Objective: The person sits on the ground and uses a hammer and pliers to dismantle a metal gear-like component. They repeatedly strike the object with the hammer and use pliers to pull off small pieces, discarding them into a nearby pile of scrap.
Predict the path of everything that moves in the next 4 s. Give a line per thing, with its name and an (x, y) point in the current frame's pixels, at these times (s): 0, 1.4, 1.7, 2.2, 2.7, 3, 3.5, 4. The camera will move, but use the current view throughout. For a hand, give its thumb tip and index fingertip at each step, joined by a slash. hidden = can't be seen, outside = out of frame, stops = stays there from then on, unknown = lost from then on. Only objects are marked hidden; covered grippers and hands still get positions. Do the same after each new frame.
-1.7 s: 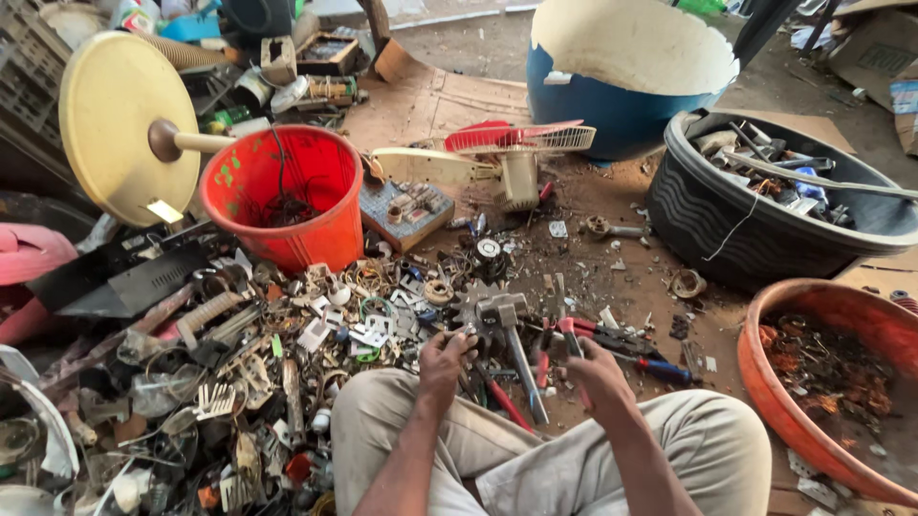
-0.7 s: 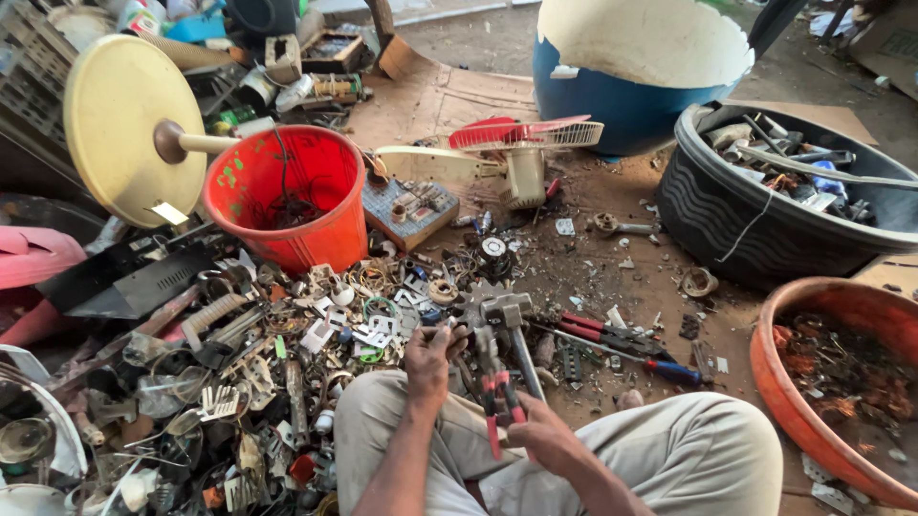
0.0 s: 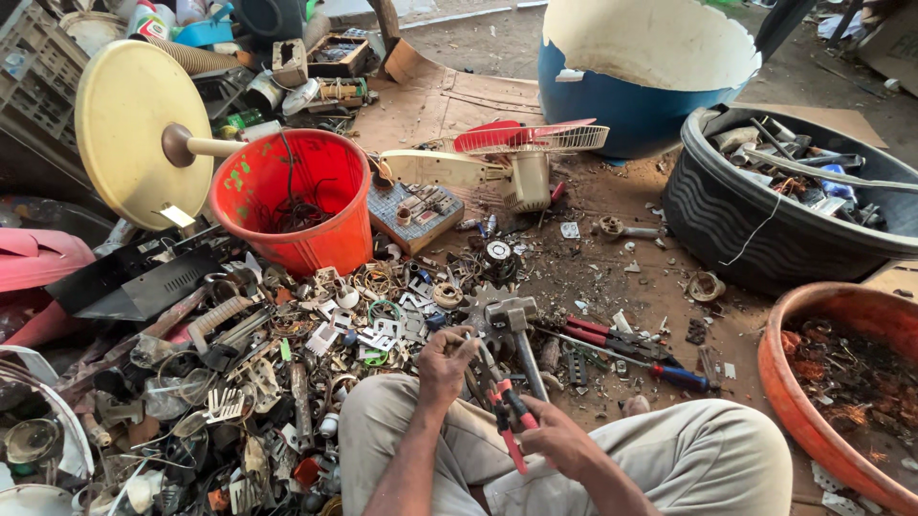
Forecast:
red and black pliers: (503, 397) (508, 390) (508, 391) (505, 391) (507, 389) (498, 396) (506, 384) (523, 366)
small scrap part with wire: (475, 337) (466, 350) (466, 352) (466, 350) (458, 356) (468, 363) (478, 360) (344, 212)
left hand: (474, 342)/(468, 344) (474, 356)/(464, 341) (475, 357)/(463, 345) (473, 358)/(463, 345) (451, 346)/(454, 340) (464, 337)/(476, 345) (470, 347)/(477, 339) (324, 204)/(343, 212)
right hand: (520, 443)/(501, 416) (534, 427)/(526, 419) (524, 431)/(519, 422) (520, 421)/(518, 407) (507, 413)/(515, 408) (500, 424)/(499, 416) (525, 421)/(504, 394) (530, 401)/(518, 373)

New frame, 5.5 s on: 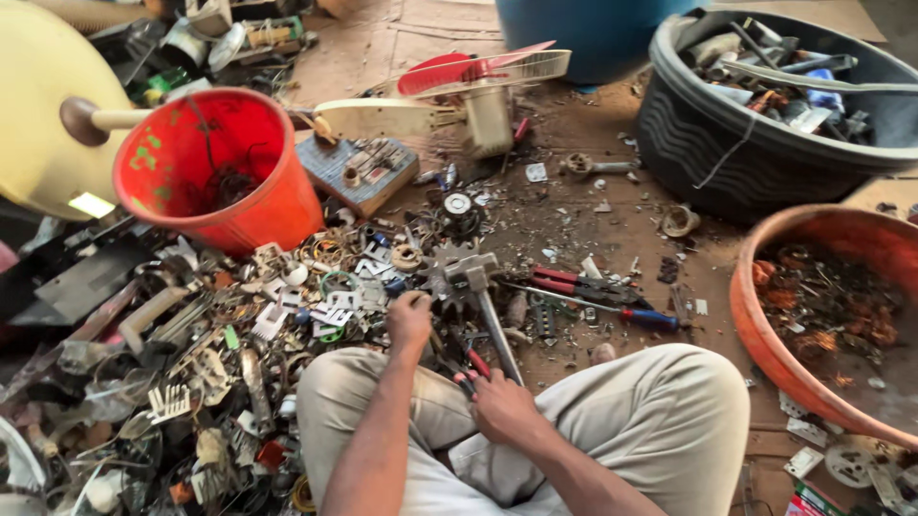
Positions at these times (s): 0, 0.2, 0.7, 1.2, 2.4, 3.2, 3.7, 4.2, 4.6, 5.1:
red and black pliers: (465, 358) (470, 367) (467, 363) (482, 332) (509, 296) stops
metal hammer: (485, 301) (485, 301) (485, 301) (485, 301) (471, 264) (453, 296) (488, 284) (474, 285) (465, 289) (459, 303)
small shiny metal piece: (425, 300) (468, 325) (451, 305) (431, 287) (423, 283) (423, 283) (426, 278) (433, 286) (433, 286) hidden
left hand: (427, 299)/(427, 299) (464, 329)/(464, 330) (434, 299)/(439, 300) (424, 287)/(420, 281) (422, 287)/(420, 286) (422, 285)/(419, 286) (423, 286)/(423, 276) (432, 287)/(428, 284) (424, 294)/(426, 286) (425, 292)/(427, 287)
right hand: (475, 406)/(481, 392) (479, 404)/(486, 396) (478, 401)/(493, 397) (490, 374)/(487, 359) (466, 300)/(478, 291) (459, 323)/(472, 313) (479, 308)/(484, 305) (468, 313)/(475, 310) (461, 321)/(478, 309) (466, 331)/(478, 319)

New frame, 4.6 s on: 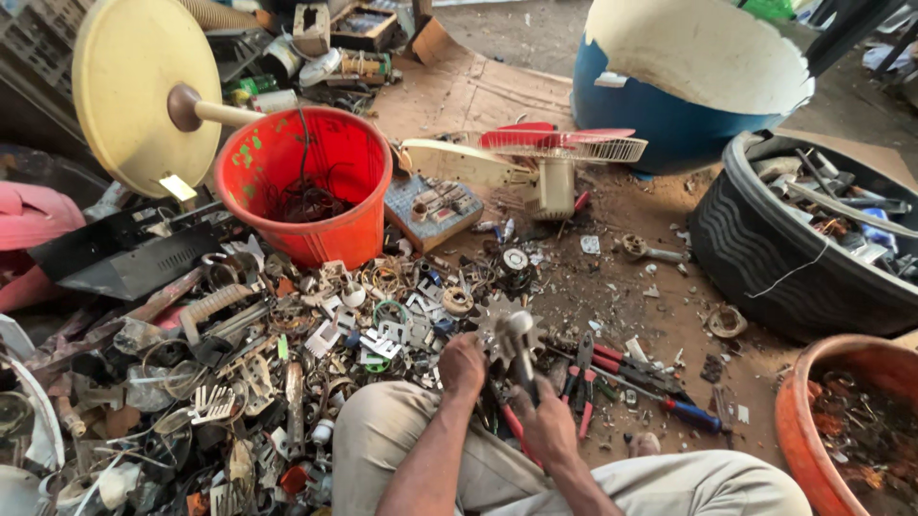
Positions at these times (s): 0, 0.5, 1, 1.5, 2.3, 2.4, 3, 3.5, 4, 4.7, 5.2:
metal hammer: (522, 354) (511, 366) (514, 366) (515, 353) (532, 348) (554, 340) (533, 347) (537, 362) (540, 382) (524, 355) (526, 358)
right hand: (514, 387)/(530, 377) (514, 397)/(527, 387) (517, 393)/(530, 387) (518, 395)/(533, 390) (526, 383)/(538, 380) (537, 375)/(550, 371) (524, 382)/(538, 381) (531, 389)/(534, 401) (520, 410)/(537, 414) (524, 392)/(540, 364) (525, 393)/(540, 367)

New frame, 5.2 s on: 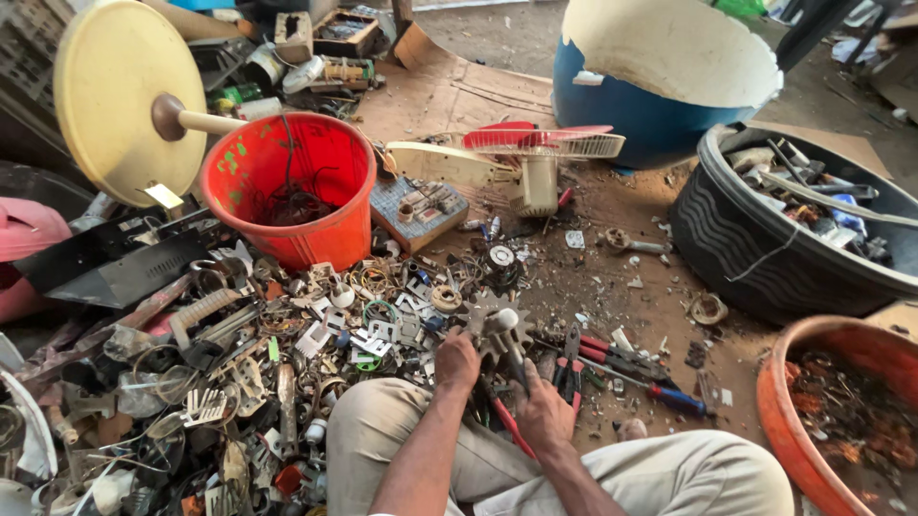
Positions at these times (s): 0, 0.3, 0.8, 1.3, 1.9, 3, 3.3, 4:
metal hammer: (514, 347) (510, 344) (520, 353) (511, 374) (513, 382) stops
small shiny metal piece: (472, 333) (474, 331) (472, 331) (482, 344) (512, 407) (496, 414) (498, 411) (504, 382)
left hand: (471, 340)/(471, 336) (474, 343)/(472, 335) (466, 338)/(469, 328) (485, 343)/(484, 342) (507, 408)/(511, 408) (497, 404)/(505, 410) (501, 403)/(509, 407) (500, 385)/(505, 380)
right hand: (513, 381)/(527, 355) (513, 384)/(526, 356) (517, 382)/(529, 368) (503, 400)/(519, 389) (527, 402)/(519, 396) (587, 400)/(577, 389) (713, 386)/(708, 385) (512, 382)/(504, 384)

